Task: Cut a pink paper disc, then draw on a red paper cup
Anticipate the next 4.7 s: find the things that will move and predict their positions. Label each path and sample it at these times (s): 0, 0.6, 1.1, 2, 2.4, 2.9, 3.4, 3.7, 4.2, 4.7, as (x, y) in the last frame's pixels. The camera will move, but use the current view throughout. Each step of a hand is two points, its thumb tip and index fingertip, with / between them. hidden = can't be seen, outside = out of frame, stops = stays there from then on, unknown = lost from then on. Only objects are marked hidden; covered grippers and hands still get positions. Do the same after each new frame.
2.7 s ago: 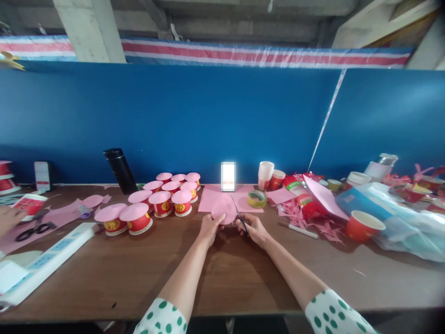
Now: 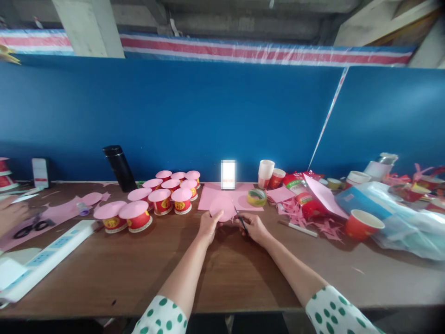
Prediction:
left hand: (225, 210)/(223, 211) (225, 210)/(222, 210) (223, 210)/(222, 211) (223, 206)/(223, 208) (220, 206)/(218, 208) (218, 209)/(212, 211) (217, 208)/(213, 211) (217, 208)/(214, 209) (222, 206)/(220, 206) (226, 206)/(223, 205)
right hand: (236, 221)/(234, 219) (244, 213)/(251, 219) (243, 215)/(247, 216) (241, 216)/(248, 221) (241, 213)/(248, 218) (242, 215)/(249, 218) (243, 222)/(251, 223) (244, 219)/(250, 220) (242, 218)/(245, 217) (245, 216)/(248, 217)

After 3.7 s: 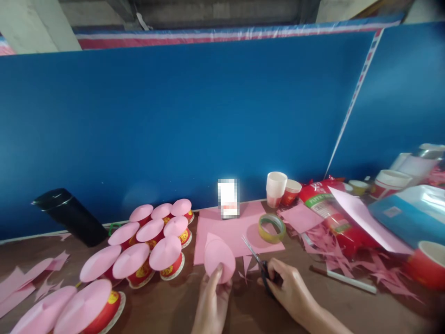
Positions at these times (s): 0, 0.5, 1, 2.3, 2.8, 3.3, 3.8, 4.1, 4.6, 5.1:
pink paper disc: (219, 259) (225, 263) (230, 264) stops
black-handled scissors: (259, 263) (256, 267) (261, 266) (262, 267) (262, 274) (262, 276) stops
left hand: (221, 267)/(217, 266) (230, 271)/(226, 266) (235, 270)/(229, 262) (237, 275)/(234, 264) (235, 273)/(231, 266) (234, 271)/(231, 266) (236, 271)/(233, 266) stops
right hand: (264, 279)/(274, 283) (261, 282)/(266, 278) (265, 275)/(270, 276) (265, 278)/(270, 273) (258, 286)/(257, 266) (258, 289)/(255, 272) (258, 288)/(255, 276) (258, 290)/(251, 274) stops

